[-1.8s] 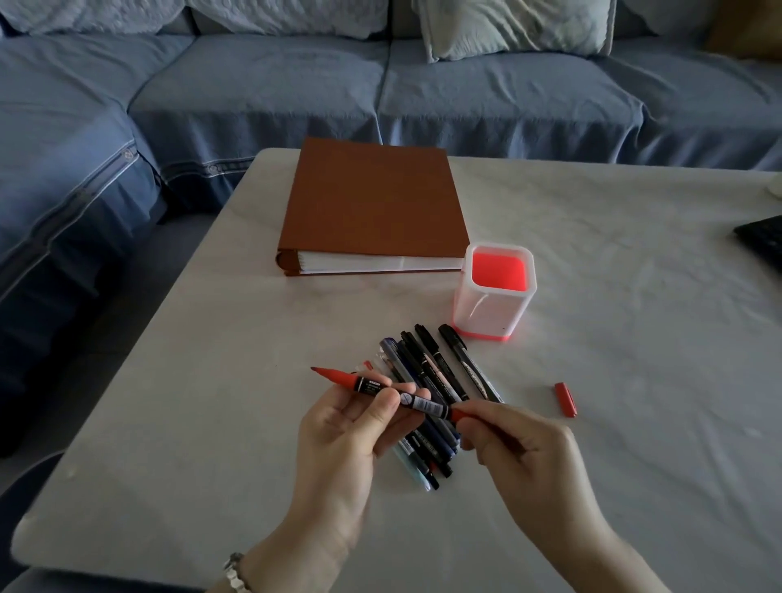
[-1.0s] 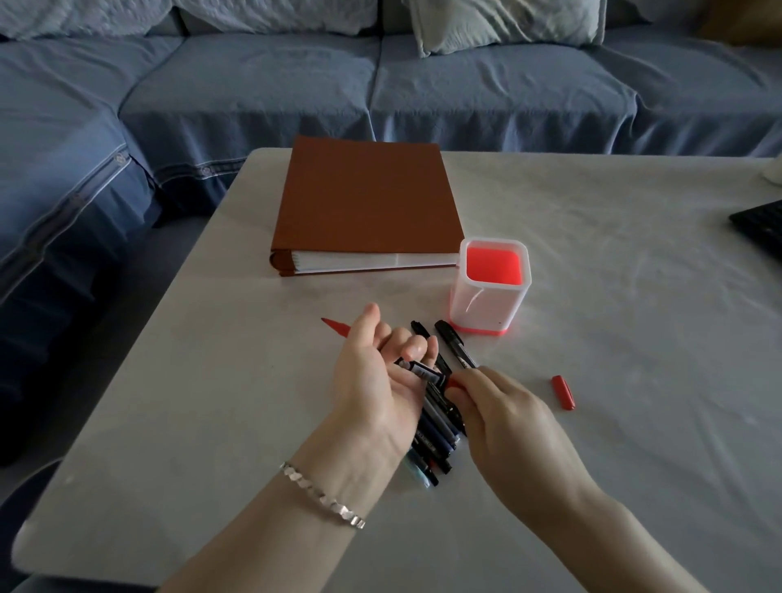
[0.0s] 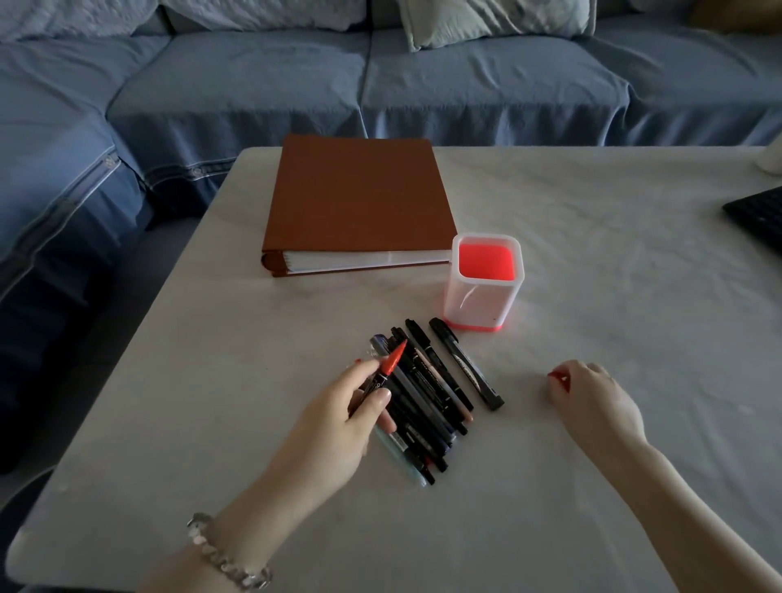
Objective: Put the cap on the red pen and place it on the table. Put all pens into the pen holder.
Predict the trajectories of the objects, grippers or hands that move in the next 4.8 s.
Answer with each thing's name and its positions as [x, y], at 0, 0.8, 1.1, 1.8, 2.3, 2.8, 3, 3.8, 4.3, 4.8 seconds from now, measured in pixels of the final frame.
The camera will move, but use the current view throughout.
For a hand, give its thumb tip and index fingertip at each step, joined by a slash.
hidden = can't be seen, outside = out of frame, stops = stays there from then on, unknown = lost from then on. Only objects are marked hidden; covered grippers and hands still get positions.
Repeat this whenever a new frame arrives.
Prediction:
red marker pen: [370, 385] [393, 417] [411, 421] [446, 382] [512, 269] [472, 262] [474, 255] [419, 240] [285, 308] [234, 341]
red pen cap: [560, 379] [489, 384] [475, 407] [496, 372] [537, 252] [463, 240] [467, 230] [403, 211] [253, 276] [187, 332]
white and pink pen holder: [483, 282] [483, 282] [483, 282] [483, 282] [483, 282] [486, 281] [481, 278] [431, 262] [299, 337] [276, 371]
pair of black markers: [453, 363] [453, 363] [453, 363] [453, 363] [453, 363] [453, 363] [444, 346] [563, 218] [295, 299] [226, 336]
left hand: [385, 386]/[396, 363] [418, 424]/[431, 405] [435, 432]/[443, 412] [451, 383]/[457, 393] [437, 308]/[407, 246] [471, 290]/[457, 243] [459, 278]/[453, 230] [412, 278]/[418, 280] [288, 356]/[295, 356] [276, 396]/[270, 385]
right hand: [555, 371]/[552, 373] [471, 385]/[463, 375] [457, 418]/[449, 408] [468, 373]/[465, 375] [516, 246]/[517, 236] [482, 354]/[483, 343] [440, 354]/[458, 337] [516, 250]/[523, 230] [307, 282]/[328, 228] [412, 379]/[426, 361]

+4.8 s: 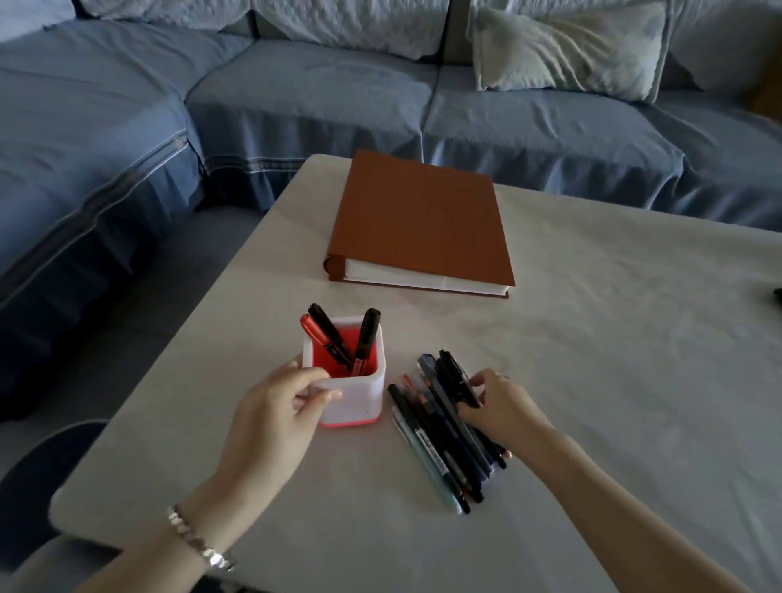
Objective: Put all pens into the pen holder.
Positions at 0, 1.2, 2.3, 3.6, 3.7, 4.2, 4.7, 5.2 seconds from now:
white and pink pen holder: [346, 373] [359, 376] [364, 377] stops
bunch of black and copper pens: [470, 406] [396, 327] [356, 367] stops
pair of grey translucent pens: hidden [472, 405] hidden [432, 313] [408, 326] [389, 357] stops
bunch of blue and white pens: hidden hidden hidden [453, 426] [453, 426] [459, 417] [463, 413] [498, 439]
left hand: [339, 397]/[335, 385] [354, 397]/[352, 397] [357, 397]/[358, 374] [359, 395]/[359, 378] [354, 397]/[355, 386] [353, 394]/[355, 384] [355, 396]/[358, 381] [355, 396]/[353, 376]
right hand: [456, 405]/[469, 389] [385, 315]/[389, 284] [400, 350]/[411, 300] [405, 315]/[413, 306] [393, 302]/[399, 312] [385, 350]/[373, 331] [450, 389]/[464, 376] [477, 424]/[500, 421]

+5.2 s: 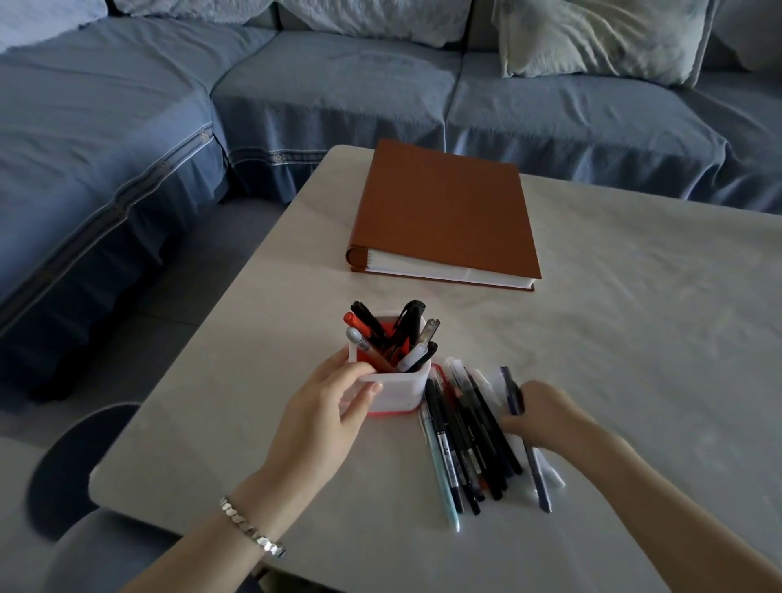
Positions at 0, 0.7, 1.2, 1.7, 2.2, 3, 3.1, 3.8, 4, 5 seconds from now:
red marker pen: [360, 328] [360, 328] [360, 328] [431, 279] [562, 348] hidden hidden hidden [663, 364] [607, 355]
red pen cap: [356, 323] [356, 323] [356, 323] [427, 273] [555, 342] hidden hidden hidden [651, 357] [598, 349]
white and pink pen holder: [390, 368] [390, 368] [384, 368] [463, 361] [573, 422] [607, 438] [617, 444] [658, 455] [651, 441] [604, 430]
pair of black markers: [391, 325] [391, 325] [391, 325] [513, 296] [638, 381] [686, 390] [713, 393] [742, 409] [738, 410] hidden
pair of grey translucent pens: [419, 346] [419, 346] [451, 342] [488, 337] [596, 412] [621, 426] [639, 428] [664, 436] [664, 428] [619, 421]
bunch of blue and white pens: [523, 434] [434, 294] [454, 297] [475, 300] [594, 370] [628, 377] [649, 378] [722, 424] [722, 421] [658, 401]
thin black pen with clear cap: hidden hidden [515, 367] [515, 367] [515, 367] [515, 367] [515, 367] [515, 367] [515, 367] [607, 371]
bunch of light blue and black pens: [442, 460] [442, 460] [442, 460] [442, 460] [455, 469] [660, 338] [666, 348] [716, 389] [687, 385] [633, 377]
left hand: [379, 386]/[376, 366] [380, 383]/[378, 377] [378, 381]/[380, 382] [437, 356]/[437, 348] [452, 411]/[430, 405] [602, 282]/[608, 236] [612, 306]/[611, 238] [669, 394]/[671, 340] [567, 355]/[527, 318] [605, 381]/[630, 342]
right hand: [501, 418]/[526, 417] [406, 309]/[403, 306] [394, 314]/[385, 296] [445, 391]/[479, 290] [554, 451]/[610, 371] [571, 468]/[637, 378] [587, 473]/[652, 380] [615, 465]/[695, 399] [618, 453]/[695, 394] [571, 447]/[631, 382]

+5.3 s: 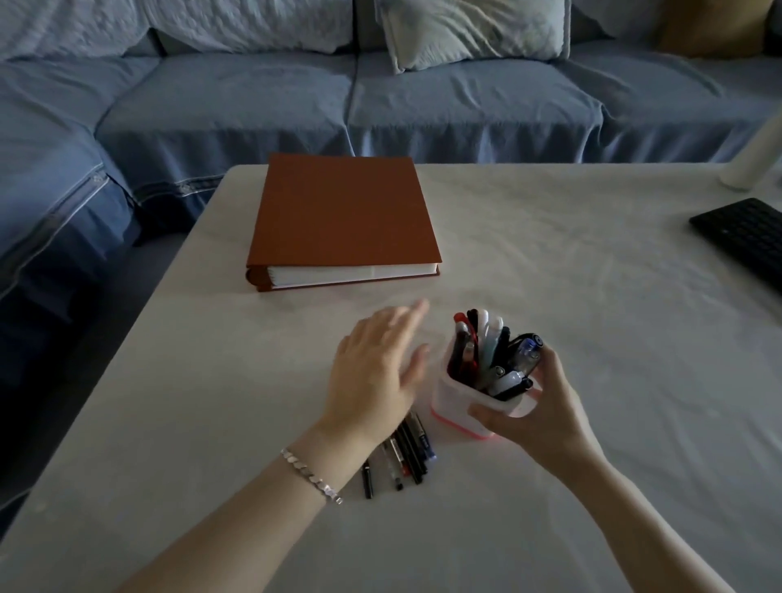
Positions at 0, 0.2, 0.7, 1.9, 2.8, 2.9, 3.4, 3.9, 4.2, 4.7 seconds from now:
bunch of light blue and black pens: [490, 341] [489, 341] [488, 342] [496, 339] [505, 345] stops
bunch of red and black pens: [385, 462] [373, 429] [382, 422] [453, 333] [486, 337] [473, 346] [471, 346] [472, 345] [475, 345] [478, 341]
pair of slim black pens: hidden [412, 436] [412, 436] [412, 436] [412, 436] [412, 436] [415, 432] [380, 362] [430, 293] [449, 342]
left hand: [424, 347]/[415, 300] [381, 399]/[343, 371] [392, 391]/[378, 399] [472, 326]/[457, 268] [482, 328]/[488, 286] [422, 331]/[407, 284] [421, 388]/[395, 373] [362, 313]/[373, 314] [415, 269]/[417, 234] [447, 325]/[459, 284]

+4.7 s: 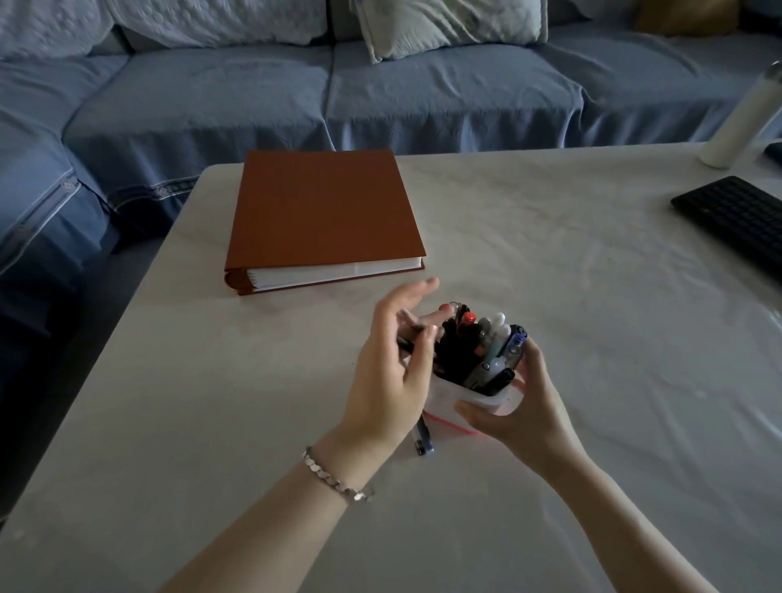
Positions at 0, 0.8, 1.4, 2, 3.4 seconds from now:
red marker pen: [444, 312] [446, 313] [446, 313] hidden [392, 241]
red pen cap: [444, 310] [446, 310] [446, 310] hidden [392, 239]
white and pink pen holder: [469, 389] [469, 388] [469, 388] [475, 390] [419, 305]
bunch of blue and white pens: [511, 346] [511, 346] [511, 345] [512, 349] [453, 258]
bunch of red and black pens: [463, 336] [469, 338] [470, 336] [477, 336] [430, 265]
pair of slim black pens: [425, 345] [445, 355] [446, 355] hidden hidden
pair of clear-capped gel pens: [422, 437] [410, 399] [354, 382] [442, 330] [403, 275]
left hand: [430, 323]/[439, 280] [411, 361]/[391, 364] [350, 338]/[355, 349] [448, 328]/[459, 299] [389, 293]/[405, 276]
right hand: [452, 416]/[494, 332] [451, 413]/[492, 334] [456, 412]/[496, 333] [453, 414]/[494, 334] [423, 322]/[448, 263]

